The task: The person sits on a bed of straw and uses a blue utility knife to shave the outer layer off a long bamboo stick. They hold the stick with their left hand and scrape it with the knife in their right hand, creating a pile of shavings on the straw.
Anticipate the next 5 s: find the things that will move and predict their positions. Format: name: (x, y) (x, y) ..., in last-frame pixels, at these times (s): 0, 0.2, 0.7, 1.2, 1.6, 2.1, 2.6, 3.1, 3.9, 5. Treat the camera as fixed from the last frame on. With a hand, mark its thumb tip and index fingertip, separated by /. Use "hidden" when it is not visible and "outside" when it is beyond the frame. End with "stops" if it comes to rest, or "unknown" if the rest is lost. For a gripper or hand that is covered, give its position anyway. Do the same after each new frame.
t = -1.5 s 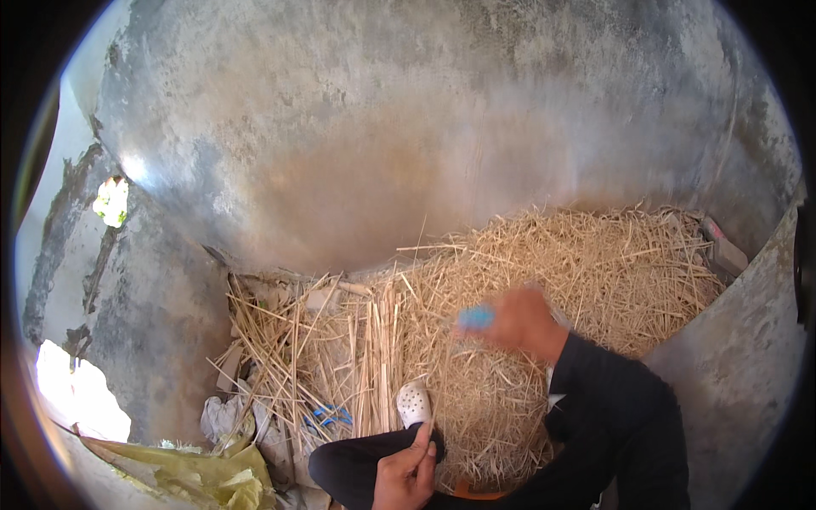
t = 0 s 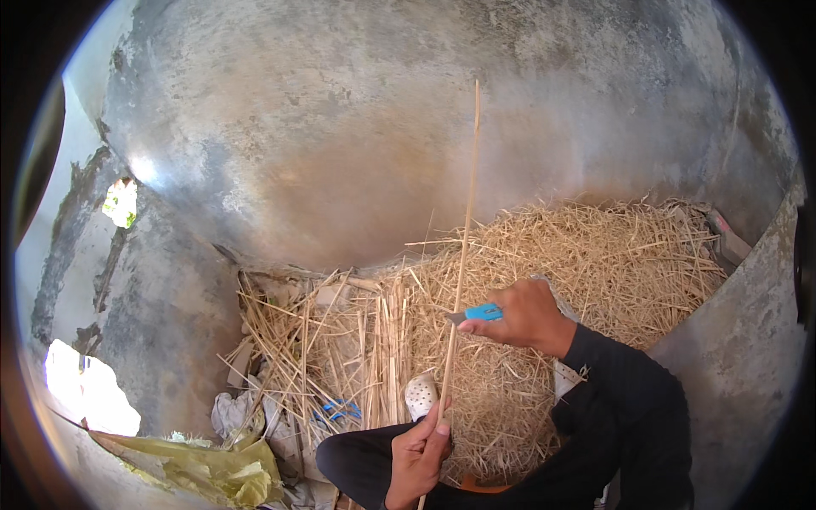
blue utility knife: (483, 312) (476, 330) (466, 355) (479, 307) (478, 304) (472, 334) (489, 309) (473, 356) (576, 230) (491, 298)
thin bamboo stick: (459, 293) (458, 293) (452, 287) (463, 287) (448, 284) (456, 282) (463, 302) (463, 293) (472, 308) (467, 301)
left hand: (447, 425)/(446, 399) (447, 425)/(443, 400) (439, 429)/(433, 406) (439, 428)/(437, 404) (435, 422)/(431, 399) (440, 440)/(435, 416) (438, 457)/(435, 439) (434, 459)/(434, 440) (429, 466)/(434, 452) (418, 385)/(426, 391)
right hand: (461, 350)/(503, 328) (461, 341)/(504, 325) (459, 363)/(496, 336) (454, 342)/(496, 325) (456, 337)/(500, 314) (456, 340)/(500, 318) (471, 326)/(512, 314) (459, 366)/(500, 343) (563, 202)/(566, 233) (493, 302)/(499, 282)

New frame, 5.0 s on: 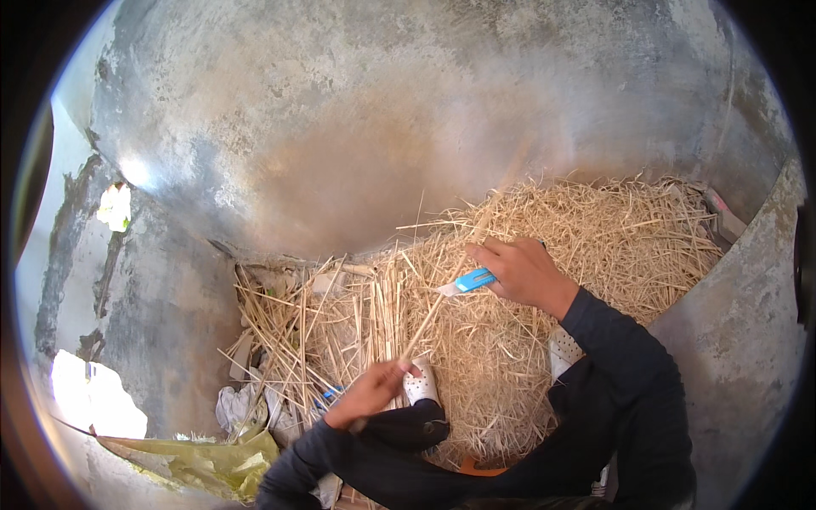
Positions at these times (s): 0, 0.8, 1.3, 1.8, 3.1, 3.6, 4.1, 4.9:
blue utility knife: (476, 279) (457, 309) (514, 211) (483, 265) (504, 277) (484, 384) (500, 377) (509, 362)
thin bamboo stick: (451, 283) (445, 283) (482, 318) (474, 311) (471, 353) (446, 406) (456, 443) (457, 402)
left hand: (406, 368)/(415, 374) (426, 423)/(424, 429) (441, 455)/(433, 460) (455, 421)/(472, 427) (461, 410)/(476, 403) (438, 446)/(453, 450) (440, 490)/(455, 496) (449, 440)/(469, 435)
right hand: (477, 284)/(482, 263) (446, 322)/(487, 304) (499, 218)/(535, 229) (462, 271)/(481, 289) (479, 307)/(518, 296) (463, 413)/(510, 378) (472, 387)/(520, 350) (549, 268)/(567, 281)

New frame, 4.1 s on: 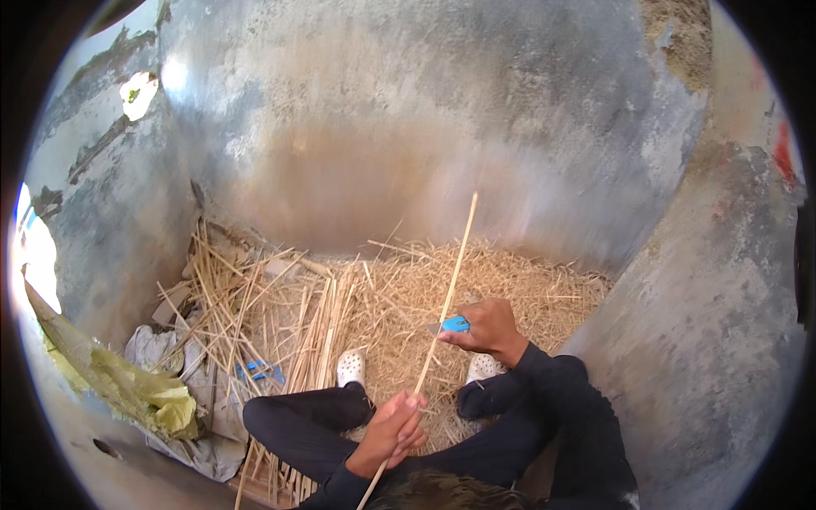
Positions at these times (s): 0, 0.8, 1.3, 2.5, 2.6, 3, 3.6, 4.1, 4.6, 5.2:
blue utility knife: (456, 325) (455, 329) (455, 331) (458, 269) (457, 274) (512, 237) (464, 291) (443, 305) (437, 300) (454, 281)
thin bamboo stick: (432, 349) (423, 337) (434, 349) (429, 330) (427, 324) (459, 353) (432, 314) (423, 323) (412, 324) (429, 331)
left hand: (409, 397)/(421, 405) (413, 367)/(425, 370) (427, 380)/(433, 380) (417, 388)/(424, 379) (411, 389)/(420, 380) (425, 420)/(433, 419) (412, 394)/(418, 383) (406, 409)/(411, 396) (402, 415)/(402, 401) (408, 426)/(407, 409)
right hand: (440, 323)/(470, 313) (490, 282)/(498, 300) (443, 337)/(459, 346) (441, 278)/(467, 288) (438, 283)/(463, 291) (496, 232)/(509, 256) (444, 308)/(470, 309) (432, 301)/(461, 308) (428, 295)/(460, 301) (445, 275)/(466, 285)

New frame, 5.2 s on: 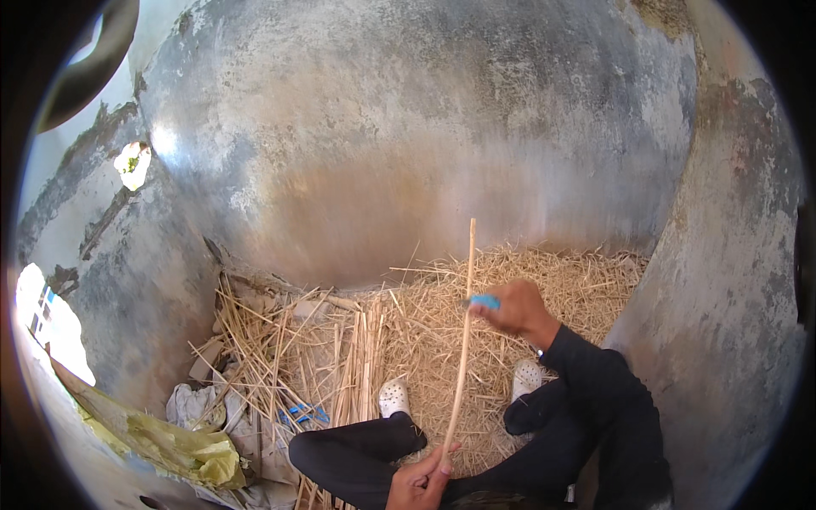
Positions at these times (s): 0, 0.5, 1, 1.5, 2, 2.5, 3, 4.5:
blue utility knife: (485, 302) (510, 244) (557, 241) (473, 353) (475, 294) (512, 253) (561, 224) (484, 347)
thin bamboo stick: (463, 362) (475, 363) (481, 346) (449, 350) (445, 361) (478, 365) (466, 353) (452, 380)
left hand: (451, 462)/(450, 444) (456, 459)/(455, 441) (449, 449)/(451, 434) (443, 426)/(441, 401) (444, 440)/(437, 408) (457, 455)/(454, 428) (445, 446)/(440, 421) (439, 426)/(451, 405)
right hand: (473, 299)/(499, 303) (493, 253)/(523, 260) (540, 233)/(557, 258) (458, 372)/(490, 356) (461, 315)/(495, 312) (493, 260)/(520, 267) (544, 218)/(562, 241) (462, 366)/(492, 358)

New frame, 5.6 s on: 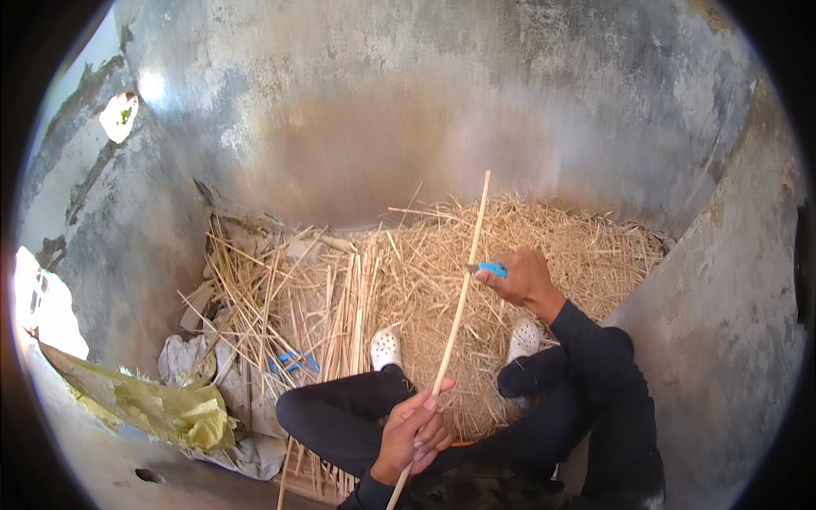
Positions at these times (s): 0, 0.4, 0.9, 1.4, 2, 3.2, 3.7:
blue utility knife: (492, 269) (507, 228) (572, 220) (531, 256) (537, 292) (461, 290) (548, 194)
thin bamboo stick: (453, 337) (467, 302) (481, 305) (246, 266) hidden hidden hidden
wide flat bamboo strip: hidden hidden hidden hidden hidden (350, 272) (503, 276)
left hand: (428, 402)/(450, 382) (436, 387)/(457, 373) (438, 397)/(451, 389) (240, 280)/(242, 259) (331, 382)/(330, 383) (354, 274)/(362, 276) (463, 356)/(476, 359)
right hand: (472, 279)/(498, 281) (493, 228)/(516, 237) (558, 214)/(575, 238) (517, 256)/(546, 268) (526, 292)/(553, 303) (440, 298)/(456, 302) (527, 185)/(525, 206)

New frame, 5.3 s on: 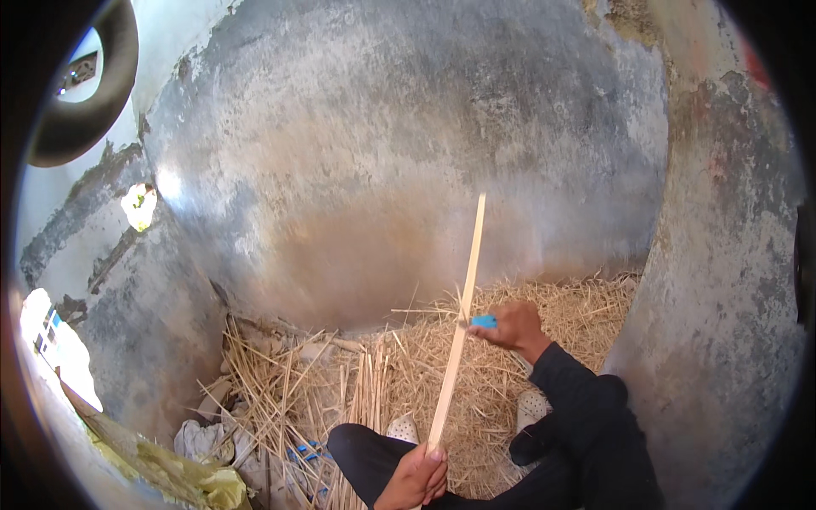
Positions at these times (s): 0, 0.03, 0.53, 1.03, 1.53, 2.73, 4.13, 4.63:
blue utility knife: (483, 323) (485, 323) (530, 259) (501, 322) (480, 350) (491, 282) (467, 387) (480, 343)
wide flat bamboo strip: (456, 351) (458, 352) (465, 352) (475, 353) (461, 334) (448, 370) (451, 359) (453, 359)
left hand: (437, 446)/(446, 455) (440, 454)/(451, 460) (418, 483)/(420, 488) (449, 434)/(462, 434) (450, 406)/(456, 421) (428, 463)/(434, 476) (450, 408)/(452, 421) (454, 413)/(456, 423)
right hand: (461, 352)/(495, 339) (470, 338)/(503, 328) (522, 258)/(527, 281) (483, 319)/(492, 332) (469, 353)/(496, 355) (478, 288)/(507, 285) (457, 401)/(488, 388) (468, 346)/(498, 341)

